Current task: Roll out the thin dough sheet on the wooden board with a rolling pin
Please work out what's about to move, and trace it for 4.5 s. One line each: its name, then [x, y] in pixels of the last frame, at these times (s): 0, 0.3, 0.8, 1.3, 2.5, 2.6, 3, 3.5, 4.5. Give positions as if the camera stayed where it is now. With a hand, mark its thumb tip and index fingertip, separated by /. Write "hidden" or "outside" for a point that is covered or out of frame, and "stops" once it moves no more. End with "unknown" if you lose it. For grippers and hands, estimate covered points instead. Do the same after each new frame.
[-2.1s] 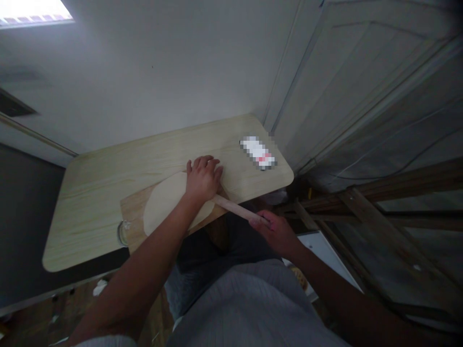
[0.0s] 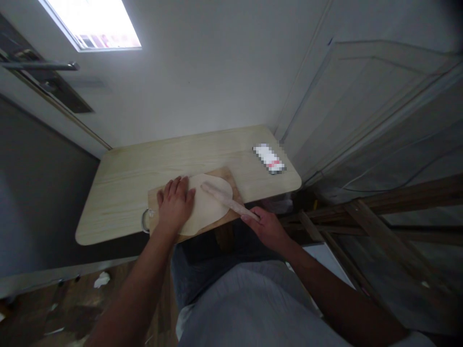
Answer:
wooden rolling pin: [229, 201] [219, 205] [210, 210] [218, 207] [221, 203] [222, 203] [229, 198] [221, 207] [207, 218]
left hand: [192, 191]/[188, 179] [182, 205]/[177, 192] [177, 191]/[176, 182] [193, 179]/[193, 170] [201, 177]/[201, 167] [203, 176]/[203, 166] [213, 165]/[212, 157] [205, 179]/[206, 167] [184, 185]/[182, 172]
right hand: [244, 217]/[249, 223] [235, 220]/[240, 222] [230, 225]/[235, 219] [240, 217]/[246, 213] [242, 217]/[248, 215] [243, 216]/[249, 215] [246, 207]/[249, 211] [239, 222]/[249, 230] [218, 243]/[229, 254]

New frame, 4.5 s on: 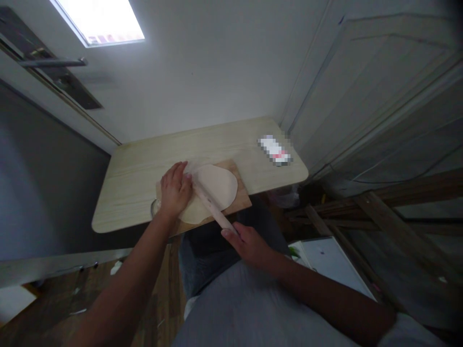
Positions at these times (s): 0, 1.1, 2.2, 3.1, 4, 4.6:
wooden rolling pin: [213, 208] [221, 202] [229, 200] [239, 198] [249, 194] [246, 180]
left hand: [189, 177]/[188, 164] [216, 157]/[215, 154] [224, 166]/[225, 156] [232, 159]/[233, 155] [247, 157]/[245, 153] [192, 175]/[189, 171]
right hand: [223, 232]/[234, 243] [232, 228]/[240, 235] [238, 219]/[248, 230] [248, 213]/[258, 225] [261, 196]/[262, 209] [259, 193]/[259, 205]

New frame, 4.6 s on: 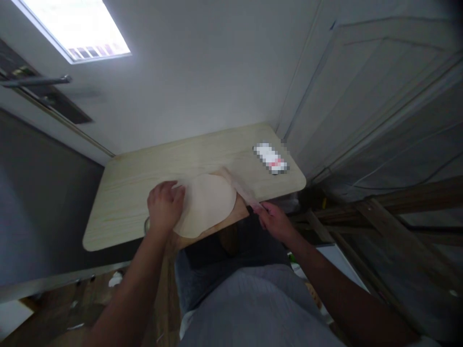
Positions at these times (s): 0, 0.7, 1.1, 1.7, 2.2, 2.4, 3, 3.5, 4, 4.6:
wooden rolling pin: [241, 191] [228, 171] [232, 168] [226, 158] [225, 147] [203, 158] [192, 171] [194, 174] [223, 191] [238, 223]
thin oval dough sheet: [203, 204] [203, 204] [203, 204] [205, 206] [205, 214] [206, 212] [205, 214] [198, 208] [194, 211] [187, 212]
left hand: [185, 188]/[182, 183] [180, 202]/[170, 199] [184, 201]/[180, 202] [193, 194]/[188, 197] [181, 202]/[180, 204] [180, 205]/[178, 204] [172, 213]/[172, 207] [170, 189]/[174, 186] [162, 200]/[164, 196] [223, 209]/[223, 193]
right hand: [254, 205]/[256, 217] [236, 188]/[241, 191] [239, 185]/[244, 192] [232, 181]/[240, 184] [220, 183]/[224, 183] [216, 184]/[217, 180] [213, 188]/[216, 184] [220, 190]/[220, 187] [238, 211]/[244, 211] [257, 240]/[265, 240]

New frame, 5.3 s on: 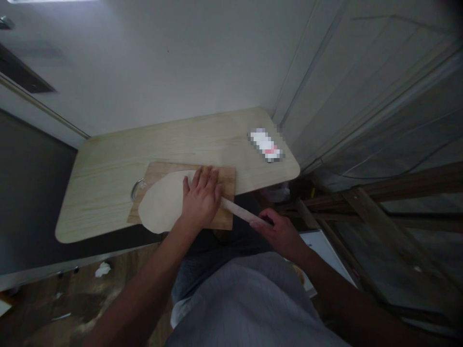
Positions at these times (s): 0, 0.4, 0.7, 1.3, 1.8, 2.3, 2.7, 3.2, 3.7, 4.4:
wooden rolling pin: [235, 209] [240, 209] [237, 211] [241, 209] [242, 206] [244, 204] [246, 203] [247, 201] [249, 196] [238, 196]
left hand: [220, 187]/[218, 171] [223, 183]/[221, 167] [221, 186]/[220, 169] [224, 183]/[220, 166] [226, 180]/[224, 164] [227, 179]/[226, 164] [228, 177]/[227, 163] [229, 177]/[228, 164] [230, 171]/[230, 159] [210, 197]/[204, 180]
right hand: [252, 223]/[258, 224] [257, 224]/[259, 225] [255, 228]/[258, 226] [258, 225]/[260, 222] [259, 220]/[261, 219] [261, 217]/[263, 216] [263, 212]/[265, 212] [265, 209]/[267, 209] [266, 207]/[269, 204] [262, 211]/[262, 215]

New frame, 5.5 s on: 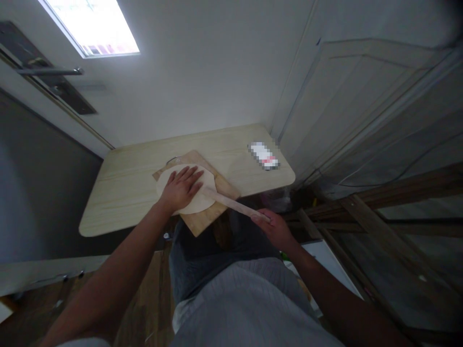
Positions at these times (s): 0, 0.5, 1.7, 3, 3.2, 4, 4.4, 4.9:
wooden rolling pin: [234, 204] [233, 207] [235, 204] [232, 202] [227, 202] [228, 202] [229, 200] [216, 206]
left hand: [199, 184]/[202, 173] [212, 178]/[214, 171] [213, 169]/[215, 167] [224, 159]/[223, 160] [208, 156]/[209, 157] [224, 162]/[222, 160] [221, 155]/[221, 157] [208, 168]/[209, 164]
right hand: [253, 217]/[253, 220] [253, 220]/[254, 223] [255, 215]/[253, 218] [249, 215]/[249, 219] [243, 217]/[243, 220] [241, 216]/[243, 217] [242, 212]/[243, 218] [229, 222]/[232, 226]

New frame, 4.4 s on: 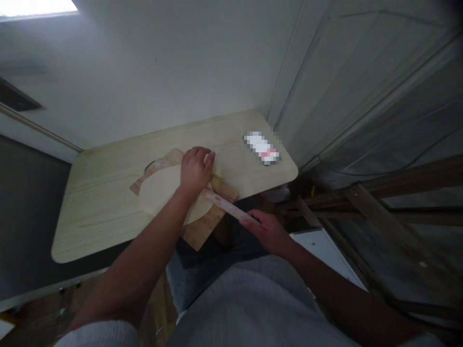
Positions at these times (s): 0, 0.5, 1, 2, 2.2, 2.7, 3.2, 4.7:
wooden rolling pin: [226, 206] [211, 215] [223, 210] [225, 203] [227, 204] [229, 202] [234, 201] [237, 183]
left hand: [213, 154]/[213, 154] [198, 170]/[200, 165] [215, 159]/[213, 152] [216, 164]/[217, 155] [219, 163]/[219, 155] [222, 161]/[222, 155] [224, 157]/[223, 154] [218, 157]/[211, 147]
right hand: [242, 220]/[243, 224] [228, 233]/[231, 235] [236, 223]/[238, 225] [239, 223]/[242, 225] [239, 223]/[242, 225] [242, 218]/[243, 221] [246, 212]/[246, 215] [251, 201]/[252, 206]

